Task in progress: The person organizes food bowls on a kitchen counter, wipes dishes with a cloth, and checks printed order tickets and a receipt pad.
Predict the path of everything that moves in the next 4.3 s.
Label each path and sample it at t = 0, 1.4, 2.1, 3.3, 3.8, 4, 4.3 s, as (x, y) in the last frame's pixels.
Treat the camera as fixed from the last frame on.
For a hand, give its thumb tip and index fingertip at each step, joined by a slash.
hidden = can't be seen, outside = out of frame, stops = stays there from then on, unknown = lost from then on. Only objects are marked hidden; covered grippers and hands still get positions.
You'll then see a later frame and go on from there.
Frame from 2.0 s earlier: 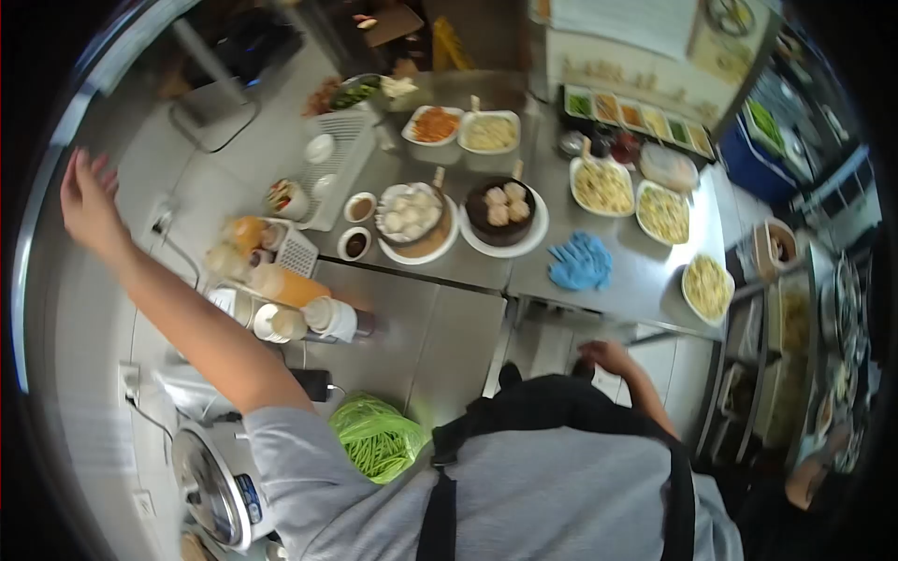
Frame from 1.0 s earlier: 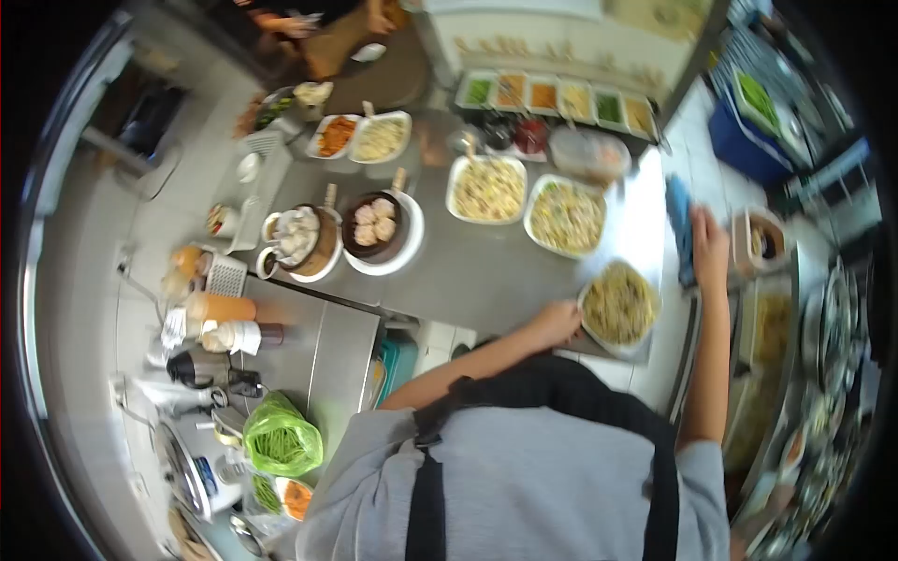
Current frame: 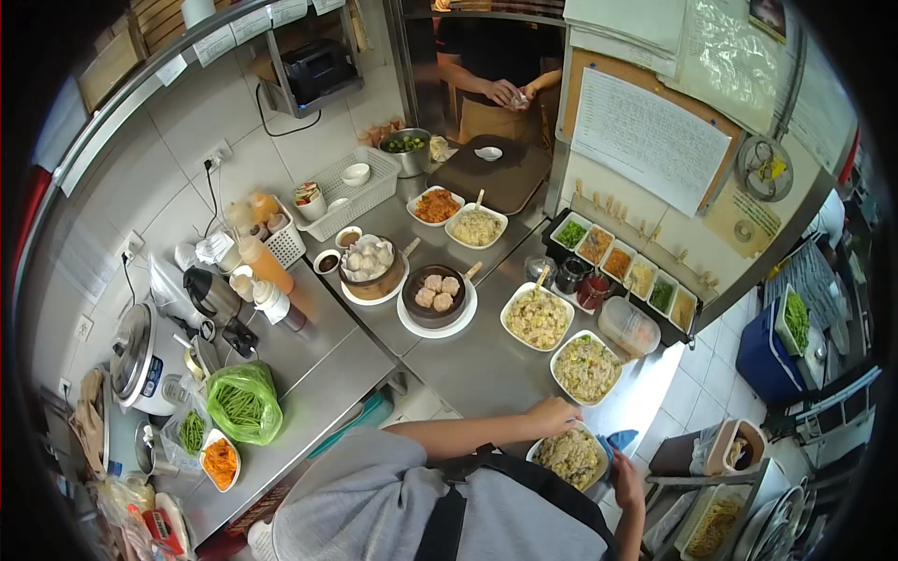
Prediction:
blue cloth: (617, 443) (596, 449) hidden (546, 451) (600, 447) (597, 446) (596, 440)
white bowl of fried rice: (568, 457) (533, 414) (520, 420) (511, 413) (519, 410) stops
left hand: (574, 423)/(579, 418) (482, 407)/(489, 401) (484, 428)/(488, 415) (474, 417)/(484, 401) (479, 413)/(487, 403) (480, 416)/(488, 402) (486, 415)/(491, 394)
right hand: (616, 460)/(607, 451) (597, 455)/(619, 430) (553, 417)/(530, 409) (558, 439)/(540, 435) (623, 420)/(635, 411) (604, 413)/(615, 402) (590, 394)/(585, 384)

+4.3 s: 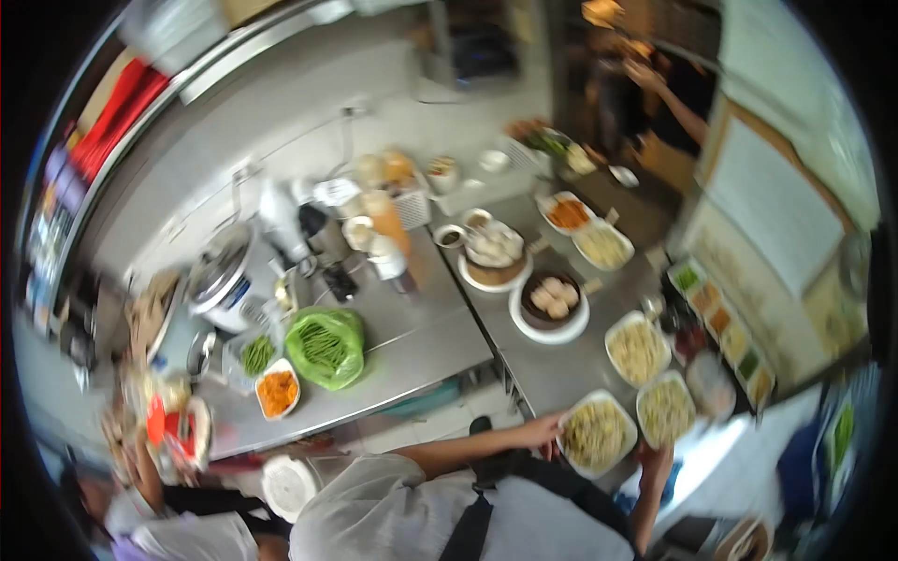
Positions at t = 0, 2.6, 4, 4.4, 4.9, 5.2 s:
blue cloth: (648, 485) hidden (565, 383) (575, 380) stops
left hand: (562, 428)/(573, 409) (323, 29)/(331, 17) (321, 23)/(338, 7) (362, 54)/(376, 34) (456, 383)/(461, 374) (481, 393)/(491, 376)
right hand: (660, 438)/(658, 428) (609, 416)/(618, 414) (566, 388)/(573, 372) (676, 271)/(679, 282) (702, 229)/(706, 226) (715, 217)/(720, 218)

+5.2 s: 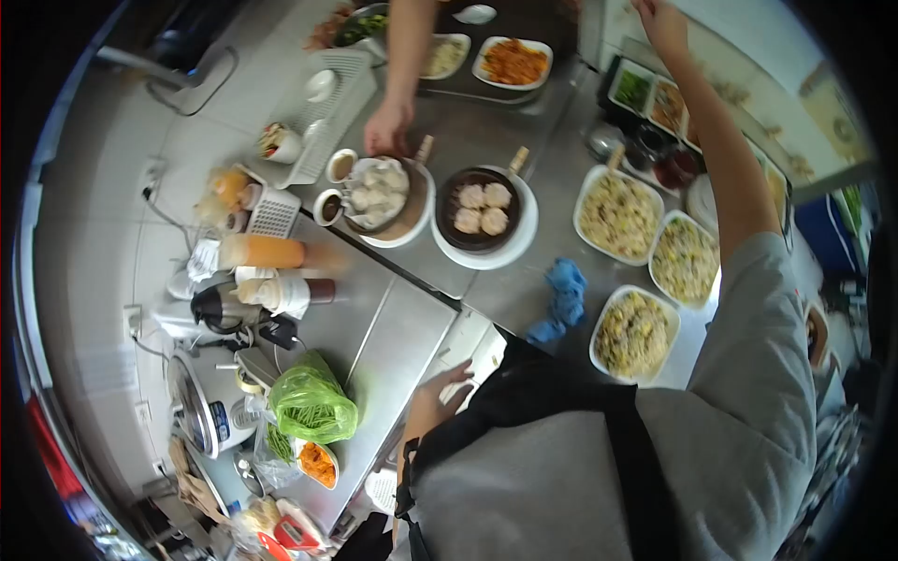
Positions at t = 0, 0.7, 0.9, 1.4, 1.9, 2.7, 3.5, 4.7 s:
blue cloth: (561, 299) (561, 299) (561, 299) (555, 312) (563, 291) (570, 302) (372, 431) (353, 374)
white bowl of orange glazed food: (319, 464) (319, 464) (319, 464) (319, 464) (319, 464) (313, 465) (290, 489) (319, 457)
left hand: (470, 388)/(468, 362) (589, 340)/(604, 327) (603, 362)/(615, 354) outside (377, 455)/(377, 449) (322, 490)/(323, 479) (365, 448)/(362, 438) (305, 471)/(305, 464)
right hand: (638, 6)/(643, 4) (714, 334)/(716, 328) (704, 326)/(712, 316) (572, 332)/(564, 295) (574, 300)/(573, 284) (556, 279)/(560, 264) (344, 447)/(349, 430) (323, 385)/(328, 370)

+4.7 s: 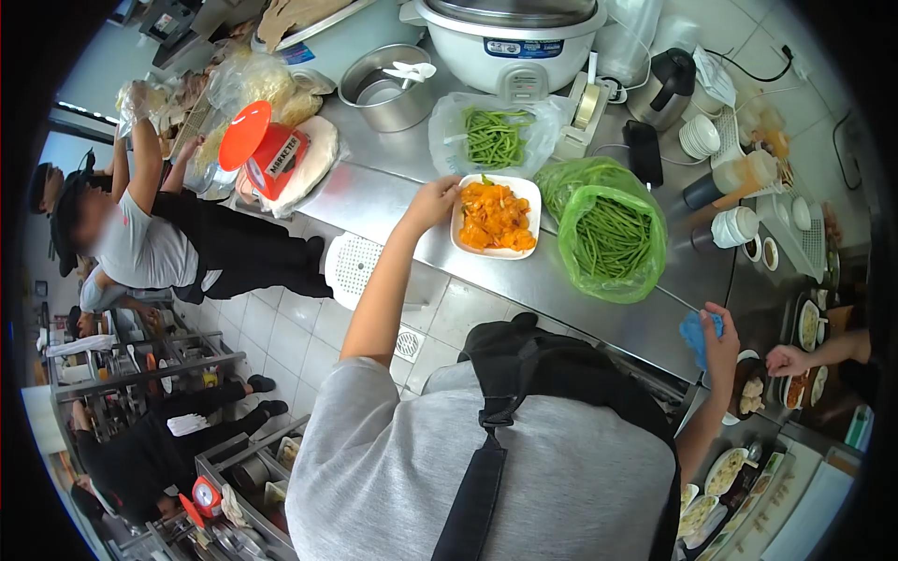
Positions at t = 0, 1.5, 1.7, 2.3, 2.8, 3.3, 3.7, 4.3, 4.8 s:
blue cloth: (699, 334) (696, 315) (686, 314) stops
white bowl of orange glazed food: (495, 216) (504, 261) (505, 262) (517, 257) (591, 281) (707, 390) (734, 474) (734, 492) (740, 502)
metal sauce spoon: hidden hidden hidden hidden hidden hidden hidden (736, 512) (752, 531)
left hand: (457, 189)/(460, 183) (490, 216)/(476, 199) (489, 218)/(473, 208) (479, 239)/(490, 230) (549, 272)/(562, 254) (694, 375)/(703, 360) (736, 459)/(738, 452) (743, 476)/(744, 471) (749, 484)/(750, 480)
right hand: (706, 313)/(708, 309) (715, 330)/(723, 320) (685, 329)/(700, 317) (692, 369)/(704, 356) (698, 377)/(708, 367) (727, 518)/(730, 513) (740, 507)/(739, 502) (726, 528)/(730, 521) (734, 554)/(743, 546)

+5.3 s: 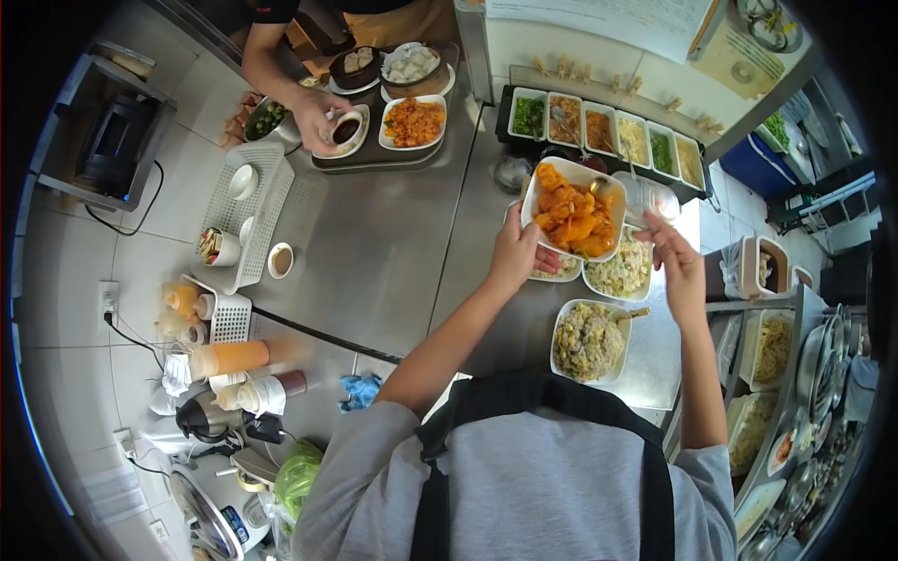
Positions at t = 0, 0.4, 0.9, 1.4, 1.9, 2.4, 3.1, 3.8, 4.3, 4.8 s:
blue cloth: (359, 391) (359, 391) (359, 391) (359, 391) (359, 391) (359, 391) (359, 393) (342, 232) (427, 234) (418, 271)
white bowl of orange glazed food: (575, 209) (549, 208) (543, 202) (555, 198) (562, 203) (481, 299) (433, 347) (433, 347) (436, 351) (438, 356)
metal sauce spoon: (616, 205) (601, 168) hidden hidden hidden hidden hidden hidden hidden hidden
metal garnish spoon: hidden hidden (610, 142) (626, 139) (610, 185) (611, 142) hidden hidden hidden hidden
left hand: (533, 224)/(532, 206) (507, 227)/(508, 208) (499, 225)/(499, 205) (511, 217)/(512, 198) (519, 222)/(517, 202) (445, 342)/(438, 313) (372, 400)/(355, 392) (395, 391)/(397, 380) (397, 349)/(407, 351) (399, 342)/(404, 337)
right hand: (660, 234)/(648, 214) (620, 179)/(615, 170) (613, 148)/(613, 140) (649, 155)/(638, 145) (661, 225)/(643, 197) (621, 147)/(615, 141) (490, 302)/(476, 291) (344, 265)/(347, 246) (415, 242)/(418, 236) (415, 319)/(412, 315)

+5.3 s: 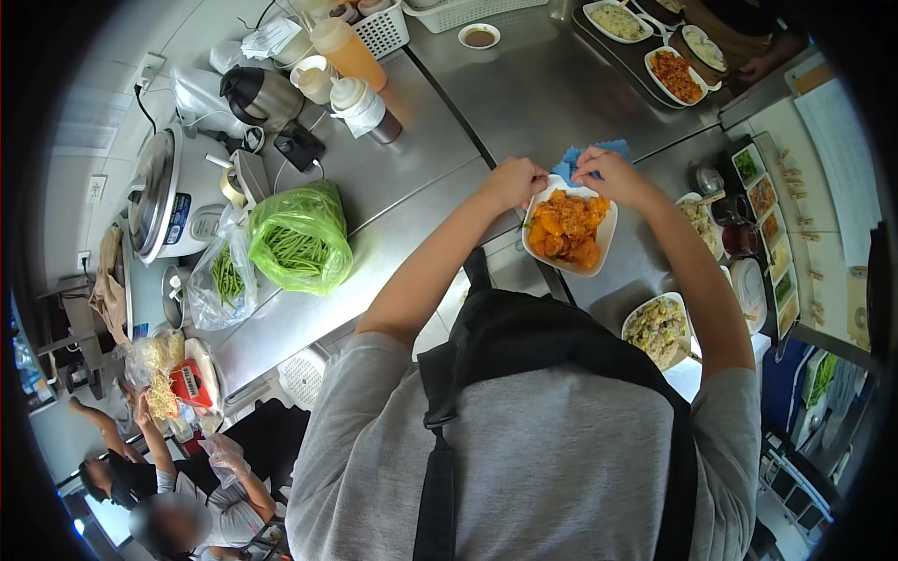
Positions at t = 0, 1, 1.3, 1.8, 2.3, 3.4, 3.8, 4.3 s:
blue cloth: (586, 158) (575, 169) (602, 164) (560, 168) (568, 170) (601, 164) (596, 172) (619, 183)
right hand: (583, 183)/(577, 180) (578, 185)/(571, 165) (624, 171)/(614, 158) (579, 181)/(575, 166) (589, 182)/(578, 161) (581, 183)/(577, 180) (580, 186)/(576, 169) (620, 168)/(610, 155)

